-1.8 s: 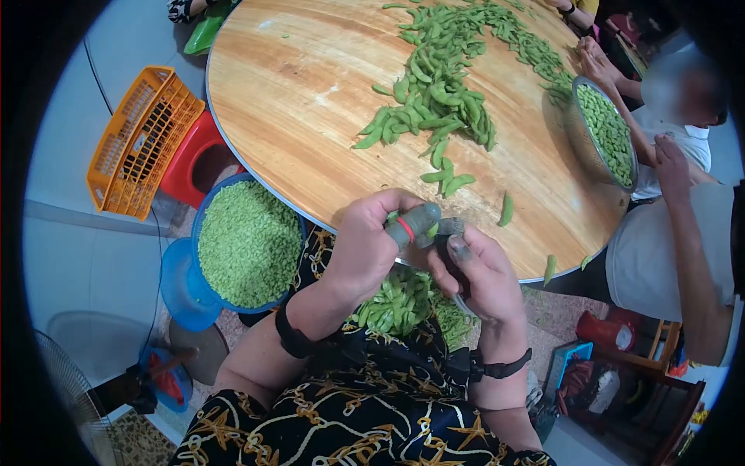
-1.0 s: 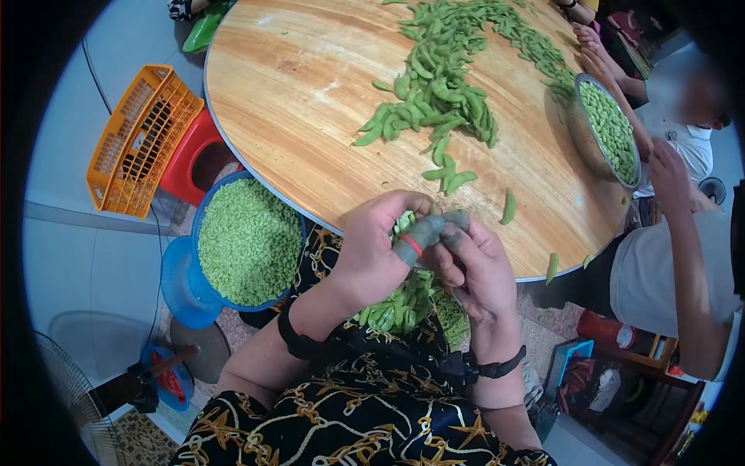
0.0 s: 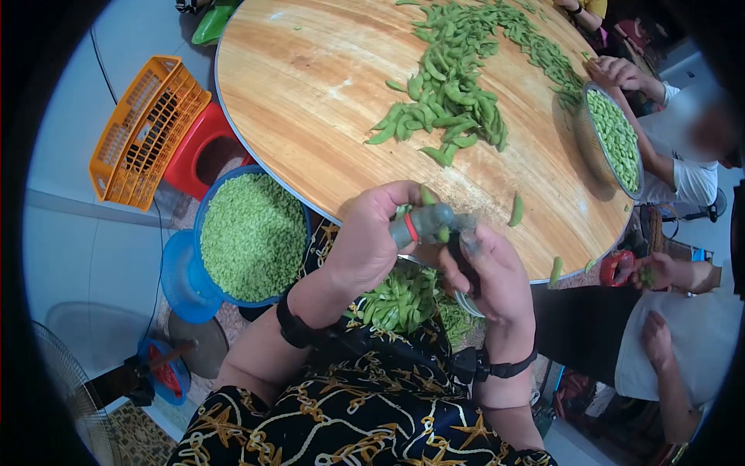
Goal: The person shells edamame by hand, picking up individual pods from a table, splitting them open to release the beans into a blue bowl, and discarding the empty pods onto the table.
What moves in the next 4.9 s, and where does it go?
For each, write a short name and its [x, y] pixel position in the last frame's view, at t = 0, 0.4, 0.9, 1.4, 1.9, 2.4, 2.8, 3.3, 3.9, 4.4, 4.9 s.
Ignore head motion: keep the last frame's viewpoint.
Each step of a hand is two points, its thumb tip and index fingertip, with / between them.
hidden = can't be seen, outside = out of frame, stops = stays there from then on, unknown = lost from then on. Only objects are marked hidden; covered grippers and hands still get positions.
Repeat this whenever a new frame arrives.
green edamame pod: [434, 212] [425, 214] [419, 210] [437, 212] [449, 227] [454, 250] [454, 259] [439, 248] [419, 304] hidden hidden
handful of shelled green beans: [402, 213] [394, 215] [401, 219] [403, 220] [404, 221] [416, 251] [410, 243] [404, 234] [268, 234] [211, 228] hidden
left hand: [439, 216]/[439, 210] [434, 211]/[420, 209] [450, 238]/[441, 214] [431, 236]/[445, 191] [442, 234]/[453, 202] [448, 266]/[462, 213] [433, 270]/[461, 246] [420, 243]/[423, 223] [283, 231]/[288, 217] [206, 223]/[208, 210] [391, 214]/[398, 194]
right hand: [465, 232]/[441, 239] [452, 241]/[430, 247] [443, 235]/[434, 237] [439, 228]/[449, 217] [462, 225]/[448, 227] [456, 234]/[450, 221] [454, 226]/[450, 206] [454, 216]/[454, 204] [438, 276]/[443, 256] [432, 250]/[435, 241] [451, 167]/[463, 160]

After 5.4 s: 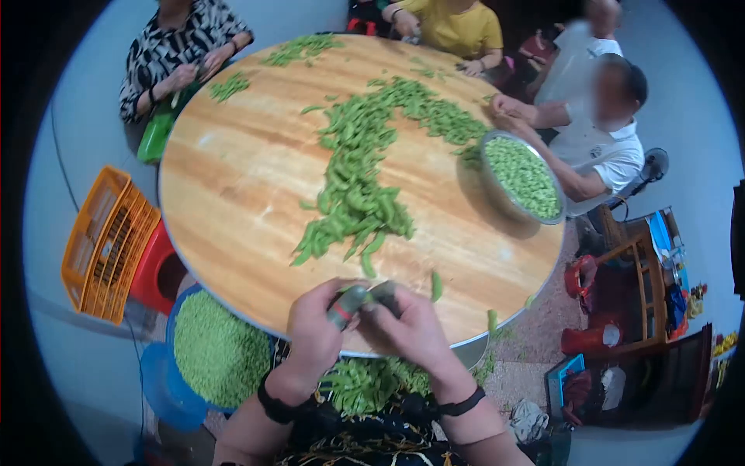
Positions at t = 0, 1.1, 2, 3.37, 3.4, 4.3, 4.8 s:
green edamame pod: [367, 299] [355, 311] hidden hidden hidden hidden hidden
green edamame pod: [367, 264] [367, 264] [359, 263] [353, 295] [355, 293] [376, 331] [376, 339]
green edamame pod: [375, 243] [375, 243] [375, 243] [375, 243] [375, 243] [375, 243] [363, 271]
handful of shelled green beans: hidden hidden [330, 323] [334, 307] [335, 306] hidden hidden
left hand: [353, 293]/[362, 290] [362, 320]/[348, 303] [357, 328]/[360, 309] [353, 308]/[348, 288] [352, 308]/[348, 287] [354, 326]/[360, 308] [332, 285]/[342, 277]
right hand: [370, 307]/[367, 305] [378, 315]/[382, 327] [370, 273]/[382, 273] [373, 308]/[369, 320] [373, 310]/[368, 321] [382, 304]/[374, 298] [383, 277]/[387, 270]

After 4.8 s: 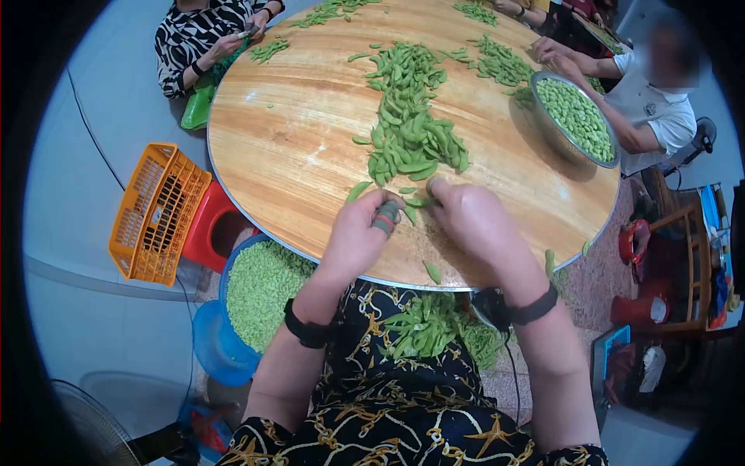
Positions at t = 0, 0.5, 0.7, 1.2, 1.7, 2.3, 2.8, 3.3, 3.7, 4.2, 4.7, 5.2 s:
green edamame pod: [419, 202] [422, 246] [422, 248] [425, 266] [402, 245] [402, 251] hidden hidden hidden hidden hidden hidden
green edamame pod: [409, 212] [409, 212] [409, 212] [409, 212] [409, 212] [409, 212] [409, 212] [416, 229] [417, 236] [418, 245] [421, 256] [416, 252]
handful of shelled green beans: hidden hidden hidden hidden [385, 244] [353, 235] [327, 228] [360, 234] [389, 240] [389, 251] hidden hidden
left hand: [387, 215]/[397, 207] [418, 233]/[424, 232] [422, 237]/[422, 240] [421, 249]/[430, 259] [398, 257]/[399, 235] [393, 269]/[398, 225] [346, 229]/[341, 220] [402, 253]/[414, 226] [419, 236]/[416, 233] [418, 244]/[409, 247] [417, 252]/[412, 250] [408, 248]/[406, 251]
right hand: [440, 206]/[443, 199] [445, 257]/[436, 278] [444, 257]/[435, 278] [440, 263]/[432, 276] [419, 257]/[414, 253] [401, 242]/[398, 224] [408, 285]/[405, 278] [429, 240]/[435, 235] [446, 242]/[436, 267] [453, 249]/[443, 272] [438, 256]/[420, 270] [422, 255]/[403, 260]

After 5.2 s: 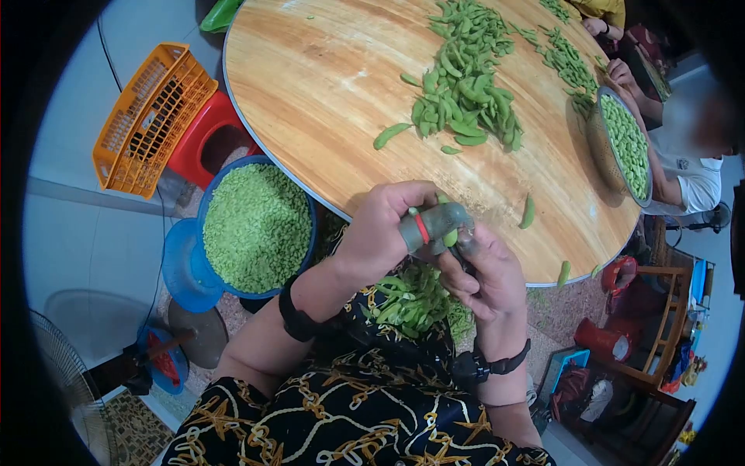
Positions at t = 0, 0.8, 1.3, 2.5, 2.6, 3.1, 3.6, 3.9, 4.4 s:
green edamame pod: [448, 225] [440, 199] [435, 211] [460, 205] [464, 199] [456, 217] [428, 279] hidden hidden
handful of shelled green beans: hidden [417, 202] hidden hidden [436, 197] [432, 218] [271, 211] [222, 229] hidden
left hand: [452, 222]/[447, 223] [444, 203]/[454, 183] [433, 199]/[441, 185] [468, 203]/[465, 199] [472, 206]/[468, 197] [460, 218]/[464, 185] [282, 201]/[280, 186] [220, 225]/[224, 221] [237, 156]/[239, 142]
right hand: [466, 234]/[442, 234] [461, 212]/[454, 213] [445, 214]/[441, 218] [472, 210]/[469, 227] [465, 210]/[463, 225] [476, 206]/[480, 187] [431, 242]/[424, 226] [410, 276]/[404, 266] [398, 140]/[407, 148]

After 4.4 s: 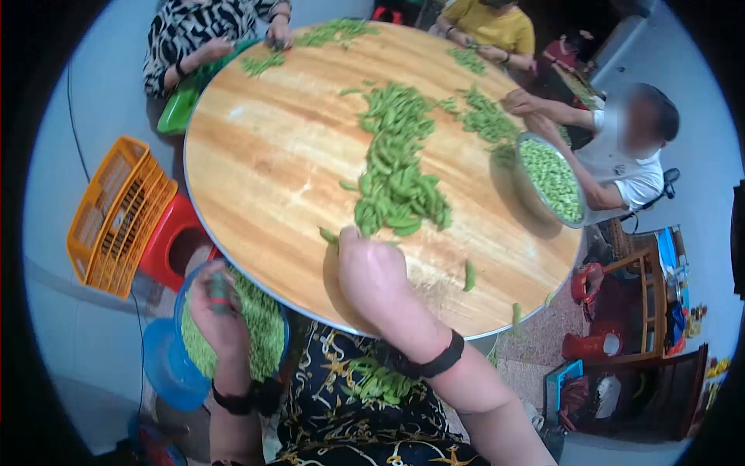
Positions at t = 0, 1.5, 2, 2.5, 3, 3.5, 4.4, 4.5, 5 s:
long green edamame pod: [332, 236] [408, 280] [416, 279] [423, 295] [408, 281] [406, 335] hidden hidden hidden
green edamame pod: hidden hidden hidden hidden hidden [438, 220] [404, 291] [410, 294] [411, 301]
left hand: [217, 276]/[216, 263] [416, 286]/[410, 271] [413, 284]/[412, 265] [415, 306]/[425, 284] [386, 293]/[397, 277] [416, 314]/[427, 306] [406, 292]/[406, 289] [414, 297]/[413, 294] [412, 301]/[413, 308]
right hand: [346, 249]/[354, 253] [432, 288]/[429, 288] [429, 274]/[426, 260] [426, 283]/[417, 274] [419, 261]/[417, 252] [436, 240]/[447, 238] [440, 309]/[428, 334] [437, 309]/[429, 331] [423, 315]/[406, 323]

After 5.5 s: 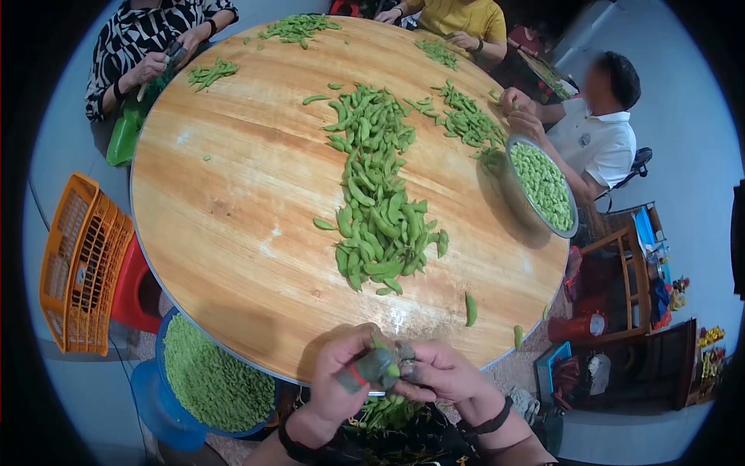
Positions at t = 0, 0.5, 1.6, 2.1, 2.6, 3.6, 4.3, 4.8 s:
green edamame pod: [388, 359] [396, 342] [440, 385] [409, 392] [409, 392] hidden hidden hidden
green edamame pod: hidden hidden hidden hidden [427, 317] [412, 395] [426, 377] [433, 380]
left hand: [384, 356]/[386, 358] [404, 352]/[399, 329] [437, 387]/[442, 377] [358, 348]/[362, 341] [415, 360]/[421, 332] [436, 391]/[436, 378] [420, 364]/[420, 361] [431, 370]/[433, 370]
right hand: [404, 372]/[393, 377] [419, 347]/[415, 363] [448, 370]/[441, 357] [447, 313]/[447, 303] [434, 337]/[433, 335] [420, 306]/[427, 295] [445, 374]/[441, 391] [440, 375]/[430, 384]

